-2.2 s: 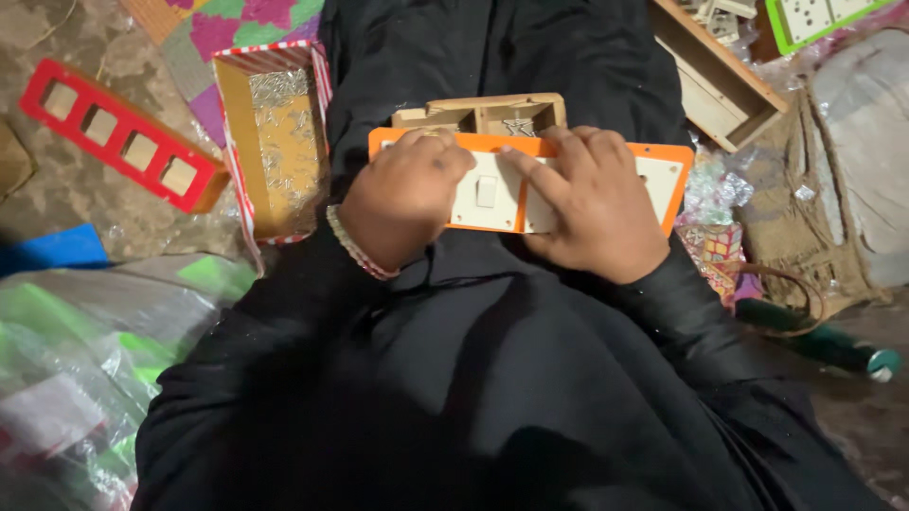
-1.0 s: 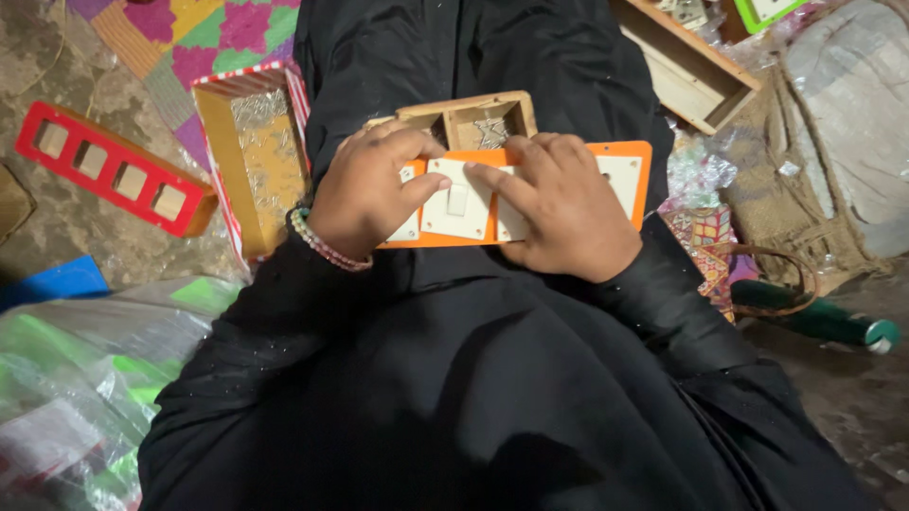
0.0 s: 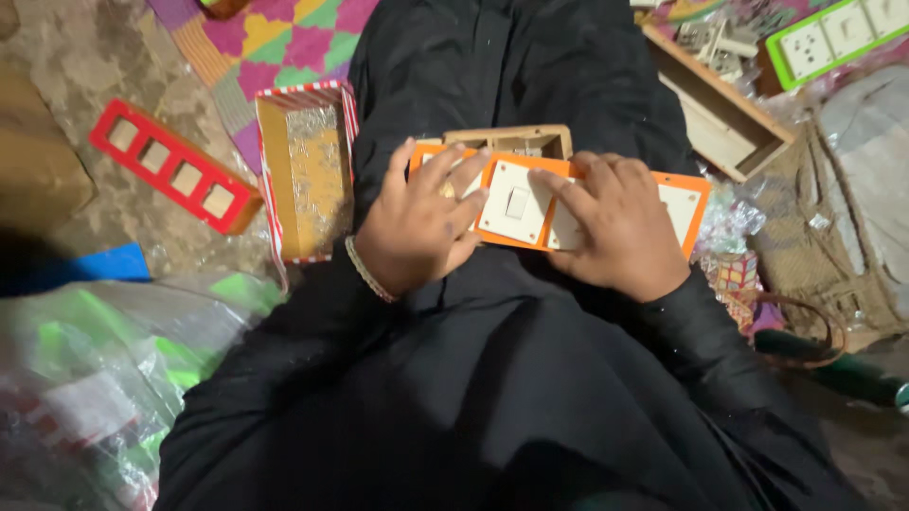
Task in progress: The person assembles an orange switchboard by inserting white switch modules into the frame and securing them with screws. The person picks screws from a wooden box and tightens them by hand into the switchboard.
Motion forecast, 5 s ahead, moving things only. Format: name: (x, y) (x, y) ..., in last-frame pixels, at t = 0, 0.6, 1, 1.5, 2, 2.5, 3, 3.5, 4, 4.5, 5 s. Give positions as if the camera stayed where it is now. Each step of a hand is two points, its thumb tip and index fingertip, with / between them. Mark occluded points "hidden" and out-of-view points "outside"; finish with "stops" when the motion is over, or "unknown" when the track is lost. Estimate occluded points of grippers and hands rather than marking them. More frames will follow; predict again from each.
orange switchboard with white modules: (557, 204) (555, 210) (548, 210) (548, 202) (536, 209) (535, 214) (537, 215) (534, 228) stops
left hand: (474, 232)/(479, 191) (488, 243)/(478, 209) (476, 256)/(470, 224) (474, 242)/(471, 237) (463, 208)/(465, 199) (468, 201)/(465, 197) (472, 205)/(475, 200) (457, 207)/(453, 179) (452, 205)/(450, 182) (443, 205)/(444, 184) (440, 206)/(441, 187)
right hand: (554, 248)/(540, 170) (556, 254)/(542, 187) (552, 250)/(542, 190) (551, 245)/(544, 182) (543, 248)/(530, 192) (535, 254)/(519, 199) (542, 249)/(522, 186) (543, 249)/(527, 194) (542, 241)/(529, 193) (552, 238)/(533, 194) (553, 239)/(537, 195)

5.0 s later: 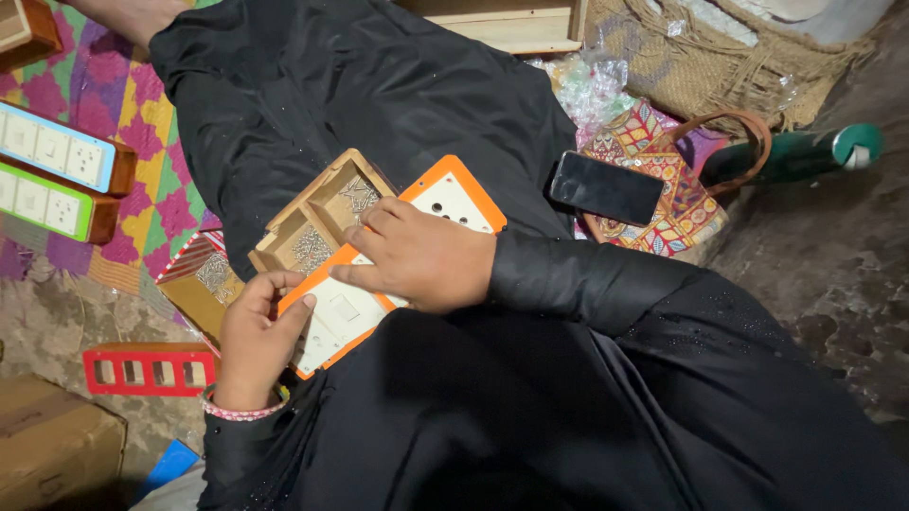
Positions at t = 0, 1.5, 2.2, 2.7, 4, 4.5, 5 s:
orange switchboard with white modules: (384, 273) (379, 274) (343, 268) (336, 276) (338, 259) stops
left hand: (310, 299)/(304, 282) (302, 307)/(294, 284) (265, 312)/(260, 306) (279, 305)/(279, 302) (224, 314)/(219, 303) (305, 316)/(299, 317) (324, 322)/(309, 304)
right hand: (383, 285)/(332, 269) (384, 287)/(328, 272) (368, 280)/(305, 254) (367, 292)/(300, 257) (380, 283)/(305, 243) stops

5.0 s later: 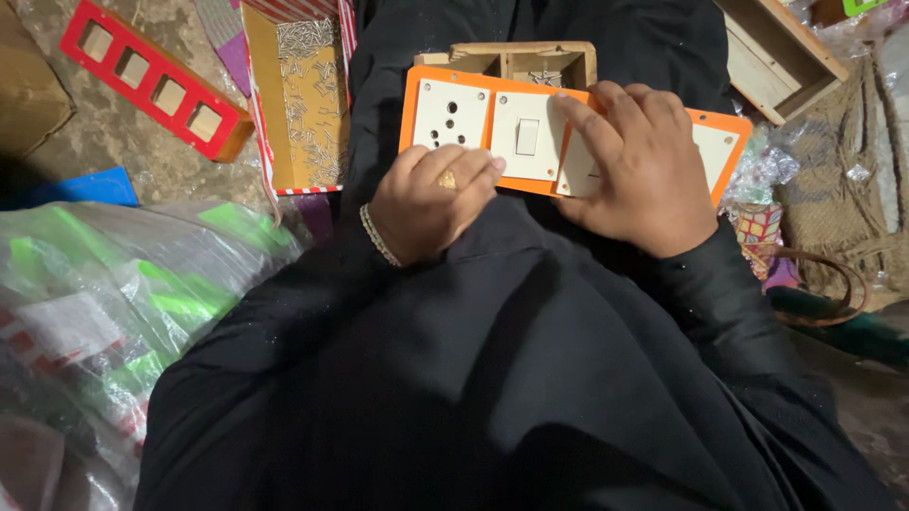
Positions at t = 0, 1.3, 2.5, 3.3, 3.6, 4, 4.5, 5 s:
orange switchboard with white modules: (568, 145) (554, 142) (557, 151) (552, 158) (551, 159) (548, 160) (573, 133) (573, 126)
left hand: (489, 188)/(493, 161) (347, 98)/(347, 93) (323, 94)/(324, 100) (532, 129)/(536, 128) (533, 141)/(541, 135) (507, 117)/(501, 86) (344, 79)/(337, 49) (340, 100)/(338, 103)
right hand: (565, 194)/(560, 97) (555, 189)/(556, 92) (556, 187)/(572, 144) (557, 202)/(562, 153) (557, 206)/(561, 154) (555, 202)/(560, 154) (566, 182)/(580, 73) (568, 179)/(585, 65)

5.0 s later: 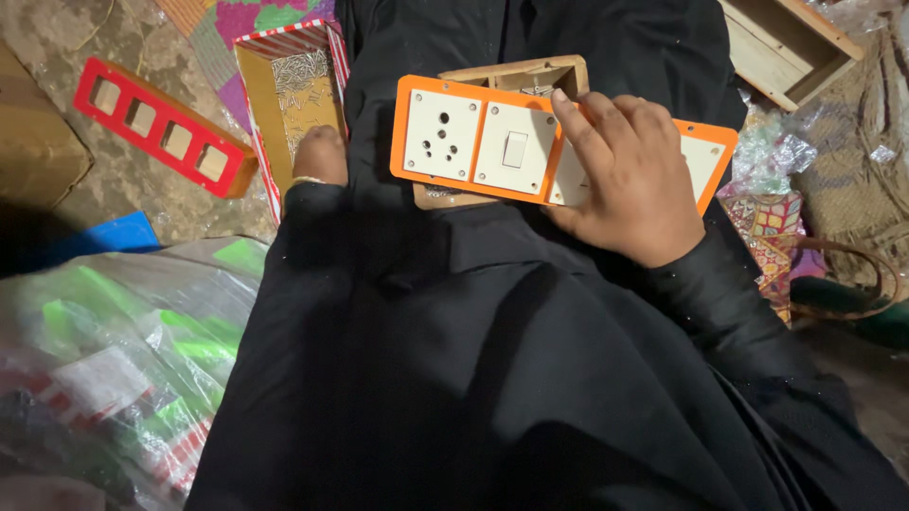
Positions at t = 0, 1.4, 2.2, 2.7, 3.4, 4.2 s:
orange switchboard with white modules: (557, 152) (561, 158) (496, 159) (481, 169) (477, 169) (482, 98)
left hand: (337, 133)/(336, 136) (526, 203)/(535, 183) (442, 191)/(461, 102) (445, 212)/(458, 108) (485, 215)/(506, 129) (286, 71)/(271, 65)
right hand: (558, 201)/(561, 95) (555, 204)/(555, 102) (563, 224)/(566, 100) (544, 218)/(551, 134) (541, 224)/(542, 152) (543, 185)/(562, 116)

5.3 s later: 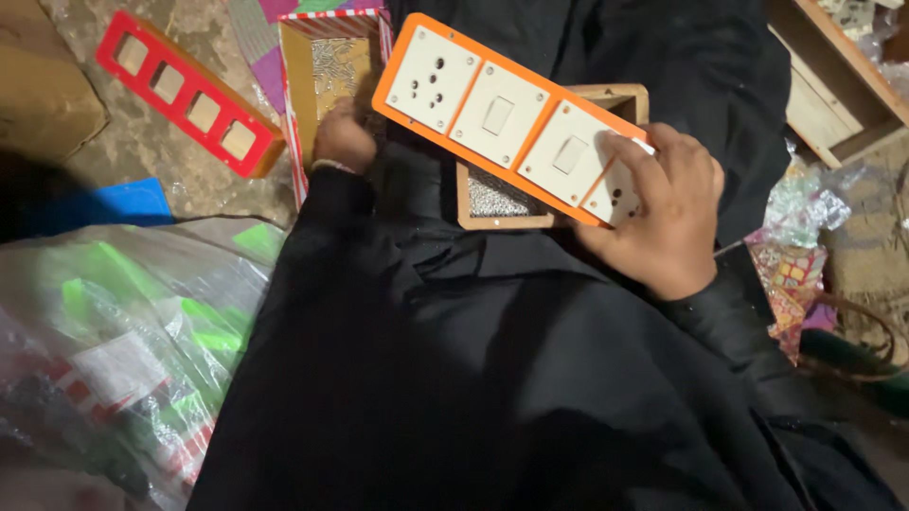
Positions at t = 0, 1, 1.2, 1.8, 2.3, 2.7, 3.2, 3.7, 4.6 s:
orange switchboard with white modules: (534, 131) (549, 133) (553, 131) (557, 134) (556, 133) (555, 122) (548, 126) (549, 132) (550, 139)
left hand: (372, 116)/(361, 109) (470, 131)/(468, 127) (523, 151)/(532, 137) (554, 179)/(562, 167) (549, 201)/(558, 171) (413, 99)/(399, 69) (384, 122)/(383, 108) (377, 121)/(375, 108) (257, 73)/(255, 53)
right hand: (585, 213)/(614, 142) (582, 213)/(623, 153) (585, 216)/(626, 154) (590, 224)/(635, 161) (590, 222)/(638, 162) (591, 215)/(640, 163) (580, 216)/(630, 163) (583, 219)/(626, 172) (587, 217)/(623, 178)

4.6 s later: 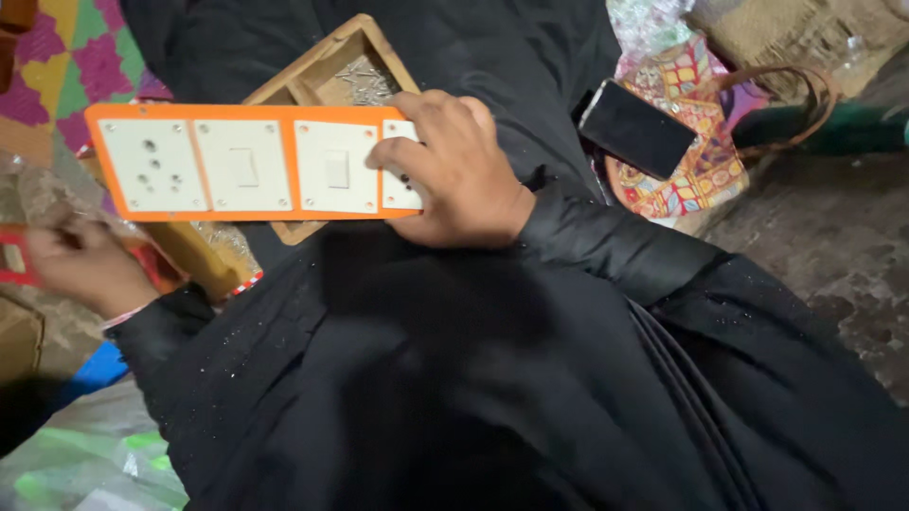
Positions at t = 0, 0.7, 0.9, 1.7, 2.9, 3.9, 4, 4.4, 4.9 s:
orange switchboard with white modules: (290, 163) (316, 170) (318, 173) (325, 137) (321, 138) (317, 141) (315, 141) (308, 129) (308, 118)
left hand: (93, 219)/(76, 205) (323, 147)/(310, 135) (325, 152)/(312, 129) (112, 165)/(108, 160) (248, 210)/(248, 209) (383, 198)/(377, 193) (382, 199)/(379, 191) (336, 208)/(298, 178) (263, 196)/(257, 188)
right hand: (393, 203)/(380, 159) (409, 212)/(402, 163) (414, 215)/(403, 164) (415, 195)/(419, 141) (416, 198)/(419, 139) (413, 198)/(409, 132) (413, 198)/(411, 132) (413, 189)/(415, 123) (405, 181)/(418, 124)

